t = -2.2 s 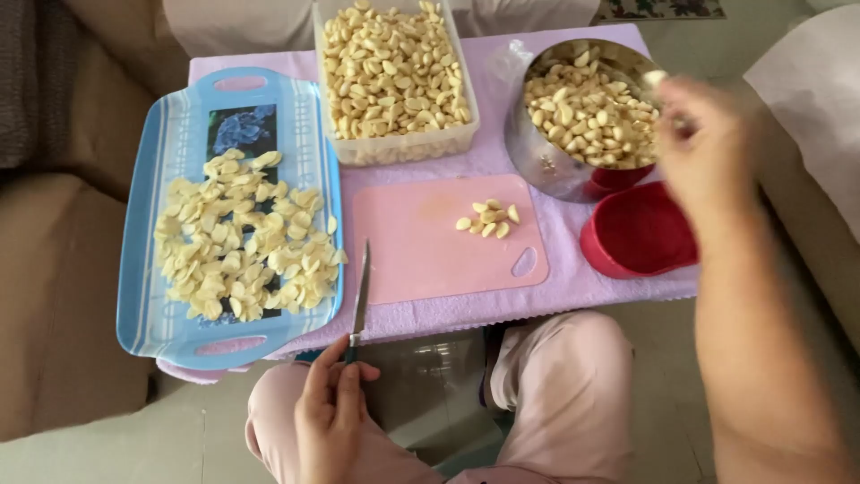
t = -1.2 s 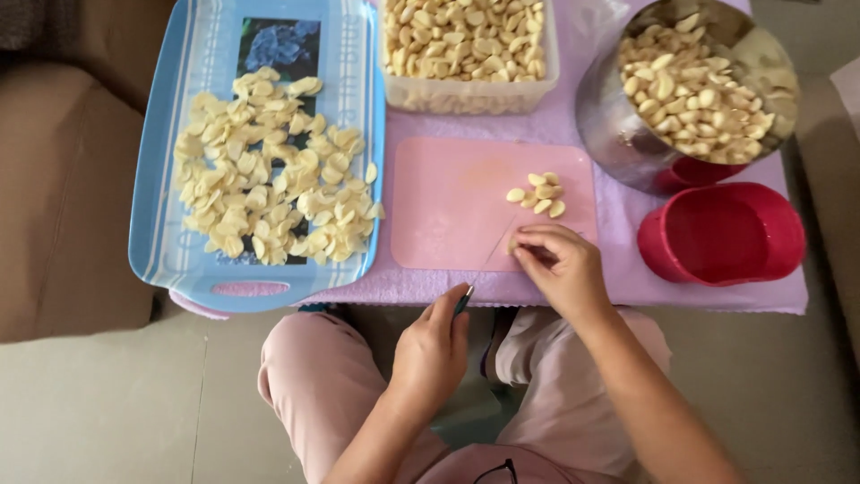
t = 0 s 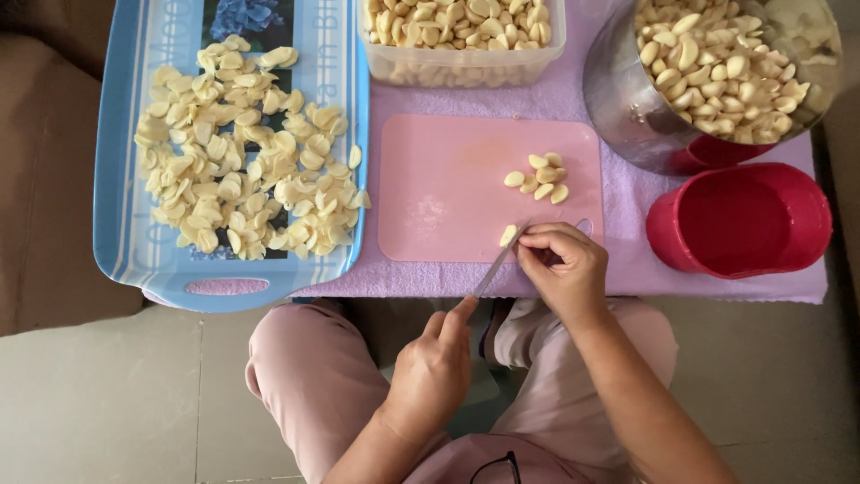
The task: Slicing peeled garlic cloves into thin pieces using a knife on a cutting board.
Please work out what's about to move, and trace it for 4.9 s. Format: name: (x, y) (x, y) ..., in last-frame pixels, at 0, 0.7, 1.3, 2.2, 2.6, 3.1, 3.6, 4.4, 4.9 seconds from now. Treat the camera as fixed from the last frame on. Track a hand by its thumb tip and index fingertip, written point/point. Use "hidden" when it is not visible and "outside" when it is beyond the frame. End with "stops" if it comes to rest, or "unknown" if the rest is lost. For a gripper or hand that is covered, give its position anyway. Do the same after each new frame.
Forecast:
left hand: (463, 332)/(468, 300) (454, 335)/(474, 290) (450, 335)/(469, 293) (464, 316)/(468, 287) (454, 334)/(465, 299) (448, 332)/(471, 289) (448, 339)/(464, 302) (439, 338)/(465, 296) (439, 339)/(464, 293)

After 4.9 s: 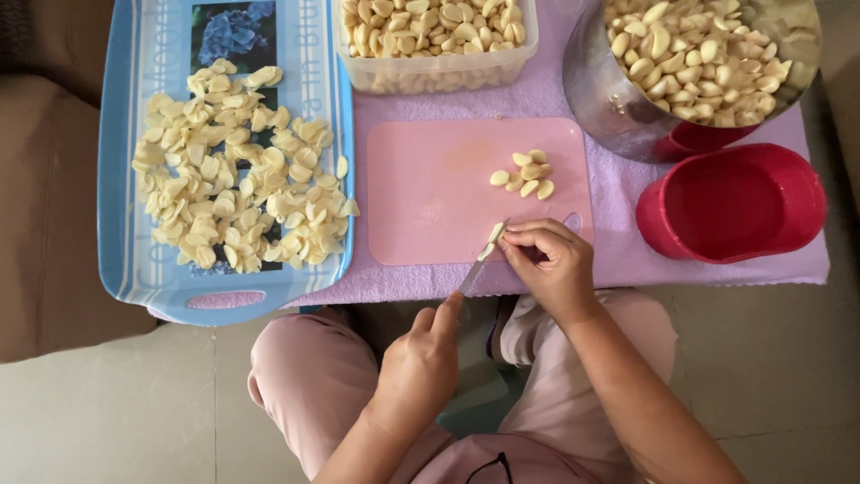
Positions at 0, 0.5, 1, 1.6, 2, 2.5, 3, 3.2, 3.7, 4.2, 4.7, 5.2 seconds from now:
left hand: (431, 341)/(453, 295) (446, 320)/(452, 290) (434, 347)/(454, 301) (435, 340)/(456, 292) (441, 332)/(461, 285) (446, 318)/(459, 280) (436, 343)/(454, 298) (432, 344)/(454, 298) (438, 344)/(458, 294) (435, 344)/(456, 296) stops

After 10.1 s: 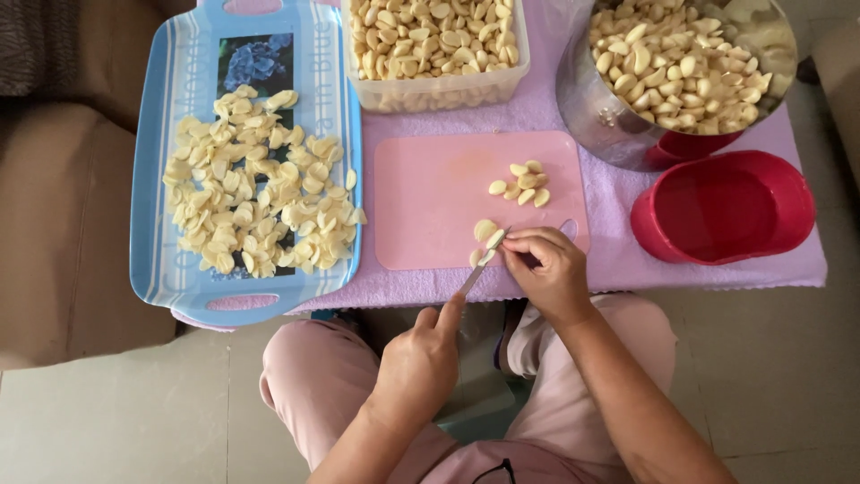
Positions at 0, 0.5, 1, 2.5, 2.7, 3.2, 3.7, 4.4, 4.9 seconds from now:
left hand: (431, 339)/(456, 296) (440, 331)/(460, 292) (434, 339)/(453, 292) (451, 335)/(459, 311) (456, 339)/(462, 312) (453, 336)/(458, 307) (455, 340)/(461, 311) (459, 335)/(467, 310) (464, 330)/(470, 306)

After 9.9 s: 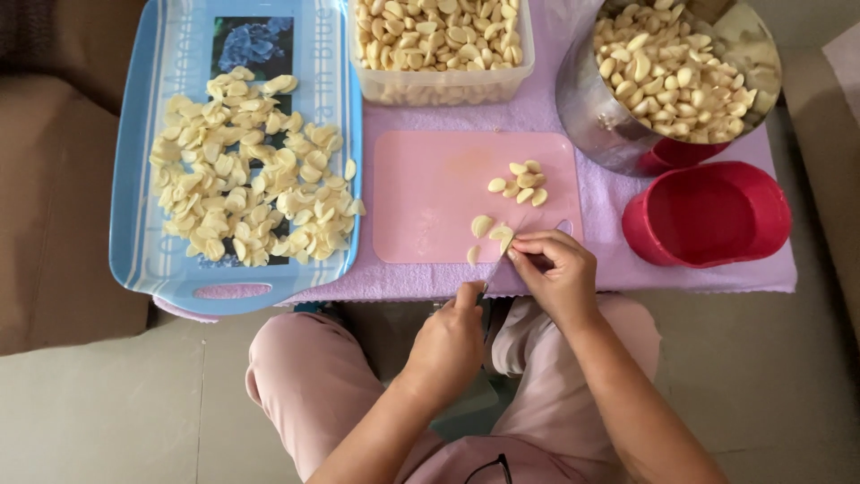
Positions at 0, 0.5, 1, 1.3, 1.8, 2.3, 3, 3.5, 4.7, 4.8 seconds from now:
small knife with dark teal handle: (486, 282) (477, 287) (479, 292) (482, 287) (481, 289) (483, 285) (488, 282) (465, 266) (489, 287) (491, 286)
thin garlic slices: (485, 233) (485, 233) (485, 233) (485, 233) (485, 233) (485, 233) (485, 233) (473, 230) (468, 222) (468, 222)
peeled garlic clove: (539, 198) (539, 198) (539, 198) (539, 198) (539, 198) (539, 198) (539, 198) (539, 198) (520, 251) (519, 249)
left hand: (471, 315)/(479, 292) (463, 324)/(468, 298) (464, 331)/(468, 303) (467, 323)/(473, 298) (466, 325)/(472, 301) (471, 320)/(475, 297) (471, 316)/(479, 297) (450, 300)/(455, 277) (474, 327)/(478, 297) (477, 328)/(478, 298)
right hand: (513, 248)/(514, 246) (512, 249)/(515, 247) (512, 248)/(515, 246) (513, 248)/(515, 245) (512, 248)/(516, 246) (514, 247)/(516, 247) (511, 250)/(513, 251) (685, 93)/(690, 84) (522, 260)/(532, 246) (523, 257)/(533, 247)

